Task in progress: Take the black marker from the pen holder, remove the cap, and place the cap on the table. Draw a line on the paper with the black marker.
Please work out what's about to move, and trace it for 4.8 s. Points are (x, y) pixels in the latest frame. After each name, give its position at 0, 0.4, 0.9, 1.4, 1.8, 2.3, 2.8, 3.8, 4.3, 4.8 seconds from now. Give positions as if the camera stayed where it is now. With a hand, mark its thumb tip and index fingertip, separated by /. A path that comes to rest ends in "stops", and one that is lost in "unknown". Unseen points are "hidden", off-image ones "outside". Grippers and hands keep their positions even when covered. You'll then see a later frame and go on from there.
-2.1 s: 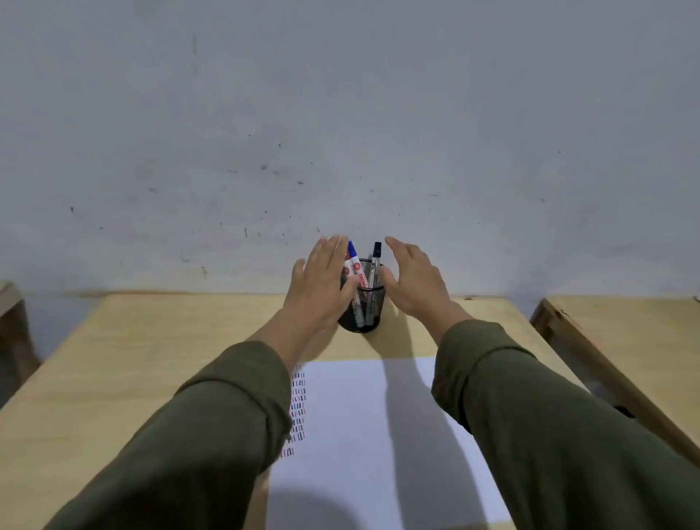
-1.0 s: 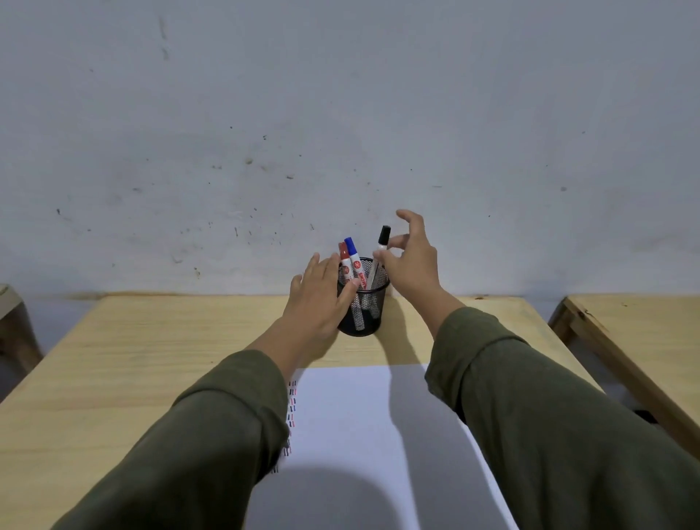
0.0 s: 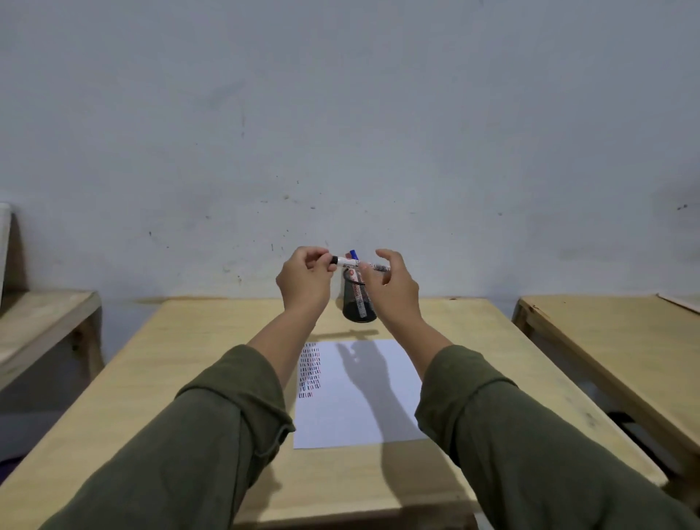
black marker: (364, 266) (370, 269) (378, 259) (374, 264) (374, 269) (376, 274) (368, 277) (361, 305) (359, 313) (357, 363)
black marker cap: (332, 260) (331, 270) (345, 278) (331, 271) (331, 278) (335, 279) (324, 278) (277, 340) stops
left hand: (323, 255)/(327, 251) (321, 266)/(325, 264) (341, 283)/(345, 279) (326, 270)/(331, 266) (324, 273)/(331, 277) (327, 276)/(334, 277) (316, 267)/(326, 277) (279, 347)/(257, 311) (288, 352)/(258, 329) (310, 420)/(289, 373)
right hand: (362, 262)/(373, 252) (357, 259)/(367, 253) (359, 265)/(405, 246) (360, 256)/(352, 263) (358, 260)/(349, 267) (365, 263)/(352, 270) (356, 268)/(345, 271) (351, 298)/(343, 301) (346, 298)/(338, 311) (333, 365)/(331, 368)

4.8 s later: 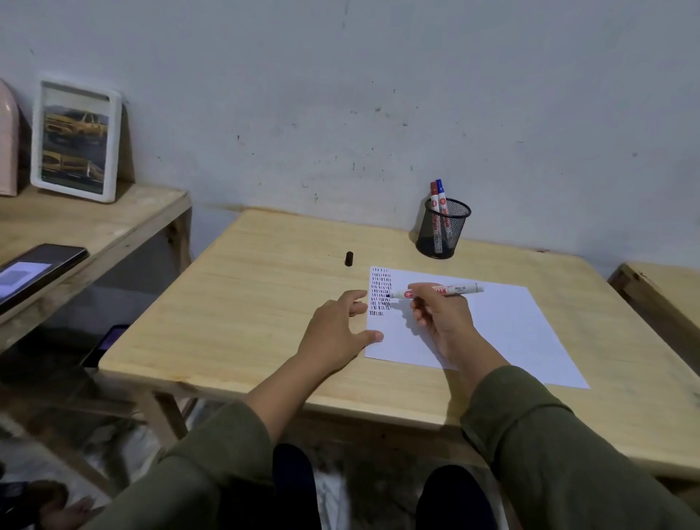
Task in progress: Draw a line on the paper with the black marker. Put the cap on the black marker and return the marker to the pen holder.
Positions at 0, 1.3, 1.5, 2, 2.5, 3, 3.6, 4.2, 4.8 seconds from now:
black marker: (435, 292) (427, 302) (426, 301) (436, 269) (432, 210) (429, 197) (453, 196) (460, 197) (491, 163)
black marker cap: (349, 259) (349, 259) (349, 259) (349, 259) (350, 255) (369, 236) (390, 232) (384, 221) (456, 177)
left hand: (381, 335)/(364, 290) (381, 326)/(365, 305) (380, 326)/(366, 304) (358, 280)/(350, 264) (351, 254)/(355, 249) (367, 234)/(368, 233) (386, 222)/(386, 226) (379, 215)/(380, 209) (437, 185)/(434, 184)
right hand: (409, 289)/(407, 292) (410, 295)/(403, 301) (411, 295)/(402, 300) (415, 270)/(411, 277) (410, 239)/(407, 243) (402, 228)/(400, 228) (408, 227)/(407, 226) (414, 223)/(409, 214) (448, 211)/(459, 186)

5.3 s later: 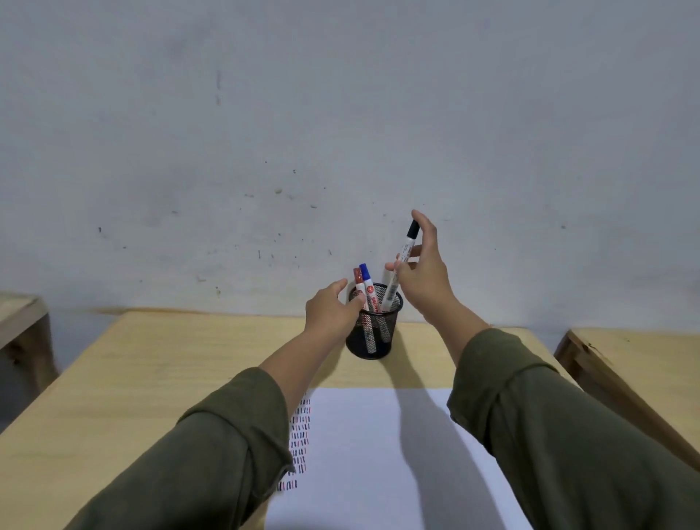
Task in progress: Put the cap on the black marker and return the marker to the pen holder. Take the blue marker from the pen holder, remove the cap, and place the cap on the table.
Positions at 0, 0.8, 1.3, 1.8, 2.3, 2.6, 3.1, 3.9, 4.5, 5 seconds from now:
black marker: (399, 266) (381, 305) (368, 318) stops
black marker cap: (413, 229) (386, 274) hidden hidden hidden (366, 275) stops
blue marker: (373, 299) (373, 299) (369, 295) (375, 300) (382, 262) (383, 266) (344, 313) (352, 353) stops
blue marker cap: (364, 272) (364, 272) (364, 273) (372, 274) (393, 232) (367, 223) (300, 308) (281, 358) (292, 353) (292, 356)
left hand: (363, 291)/(344, 278) (367, 300)/(358, 279) (367, 300)/(357, 279) (368, 301)/(356, 281) (366, 287)/(351, 277) (358, 236)/(357, 218) (308, 306)/(309, 297) (284, 351)/(284, 340) (288, 352)/(296, 339) (287, 350)/(294, 339)
right hand: (401, 260)/(412, 210) (377, 294)/(374, 259) (368, 286)/(362, 262) (371, 282)/(369, 263) (389, 244)/(403, 204) (372, 240)/(389, 195) (341, 308)/(353, 286) (330, 342)/(330, 345) (341, 345)/(330, 353) (341, 339)/(328, 352)

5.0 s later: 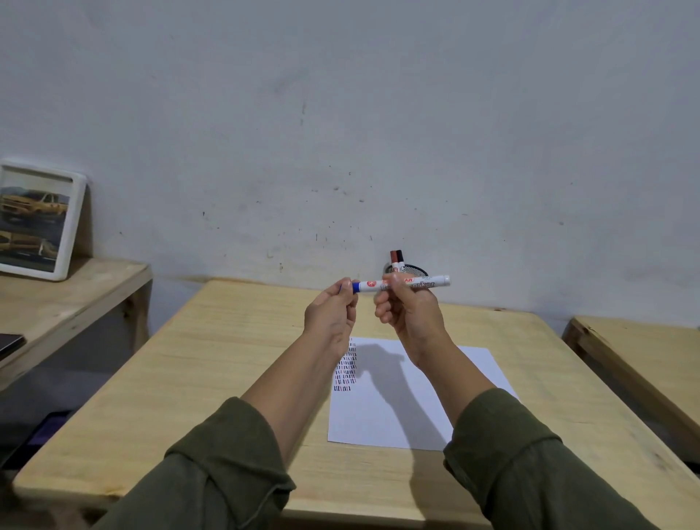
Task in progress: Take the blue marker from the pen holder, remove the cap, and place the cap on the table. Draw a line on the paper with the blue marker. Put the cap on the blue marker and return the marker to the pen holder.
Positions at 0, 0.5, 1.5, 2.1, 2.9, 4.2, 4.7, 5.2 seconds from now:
blue marker: (400, 284) (393, 282) (403, 314) (401, 330) (395, 372) (410, 366) (413, 361) (410, 290)
blue marker cap: (354, 287) (345, 283) (311, 340) (310, 346) (310, 346) (310, 346) (315, 340) (354, 286)
left hand: (351, 284)/(355, 279) (337, 270)/(348, 286) (311, 345)/(288, 313) (322, 359)/(294, 331) (346, 409)/(336, 386) (325, 369)/(318, 352) (312, 342)/(323, 334) (347, 285)/(352, 277)
right hand: (389, 274)/(381, 281) (380, 273)/(374, 280) (390, 307)/(390, 310) (382, 323)/(376, 322) (375, 373)/(369, 378) (387, 362)/(385, 366) (388, 358)/(388, 357) (385, 285)/(384, 284)

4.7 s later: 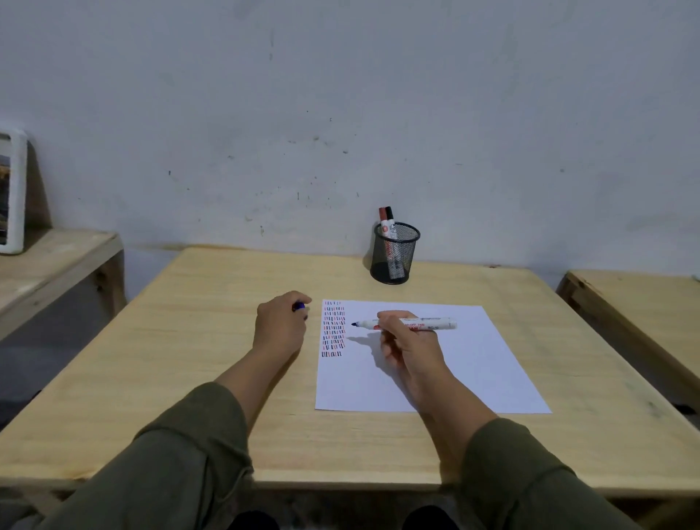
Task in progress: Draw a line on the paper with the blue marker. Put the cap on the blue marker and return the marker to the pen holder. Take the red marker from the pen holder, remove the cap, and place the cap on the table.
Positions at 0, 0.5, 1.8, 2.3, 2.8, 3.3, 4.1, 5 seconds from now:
blue marker: (405, 323) (400, 247) (383, 230) (378, 241) (418, 196) (404, 214) (393, 239) (393, 239)
blue marker cap: (300, 306) (339, 246) (337, 230) (362, 200) (419, 164) (401, 193) (386, 213) (386, 213)
red marker: (388, 243) (388, 243) (388, 243) (388, 243) (388, 243) (388, 243) (391, 238) (415, 213)
red marker cap: (383, 214) (383, 214) (383, 214) (383, 214) (383, 214) (383, 214) (390, 213) (387, 183)
left hand: (297, 308)/(308, 299) (331, 245)/(336, 237) (331, 223)/(332, 216) (360, 199)/(358, 193) (391, 218)/(374, 210) (391, 230)/(381, 218) (390, 232)/(376, 223) (388, 176)/(390, 168)
right hand: (378, 321)/(377, 320) (373, 242)/(370, 242) (361, 225)/(354, 218) (377, 243)/(375, 223) (405, 208)/(417, 147) (402, 221)/(396, 185) (386, 221)/(385, 206) (391, 186)/(400, 170)

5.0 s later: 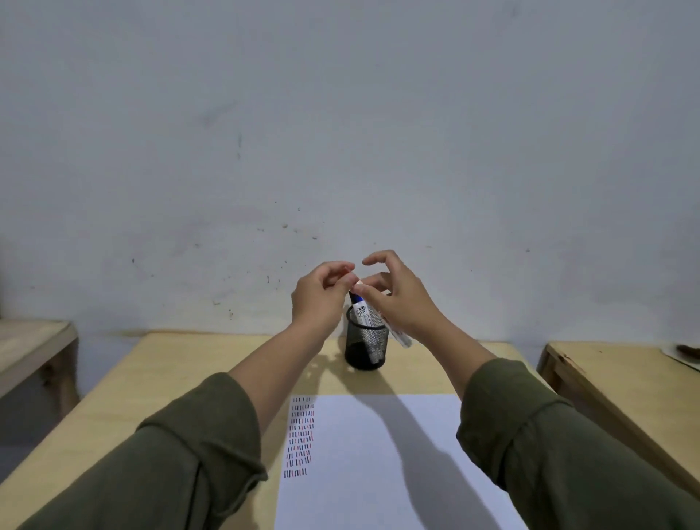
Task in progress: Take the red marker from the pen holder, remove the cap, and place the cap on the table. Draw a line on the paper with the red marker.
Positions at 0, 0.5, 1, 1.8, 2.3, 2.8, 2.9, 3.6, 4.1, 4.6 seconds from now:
red marker: (381, 311) (344, 392) (343, 451) (345, 454) (350, 453) (347, 438) (348, 439) (345, 480) stops
red marker cap: (352, 280) (301, 356) (297, 404) (280, 401) (239, 414) (255, 411) (255, 412) (249, 428) stops
left hand: (352, 273)/(355, 265) (306, 349)/(306, 345) (295, 398)/(297, 392) (274, 382)/(284, 403) (244, 415)/(220, 383) (253, 414)/(218, 375) (255, 415)/(219, 375) (294, 511)/(279, 465) (292, 513)/(280, 474) (293, 511)/(279, 472)
right hand: (355, 285)/(364, 267) (373, 340)/(378, 345) (343, 385)/(338, 394) (344, 393)/(341, 406) (353, 397)/(348, 409) (353, 392)/(347, 404) (354, 392)/(349, 404) (337, 440)/(338, 448) (336, 451)/(332, 459) (334, 451)/(329, 460)

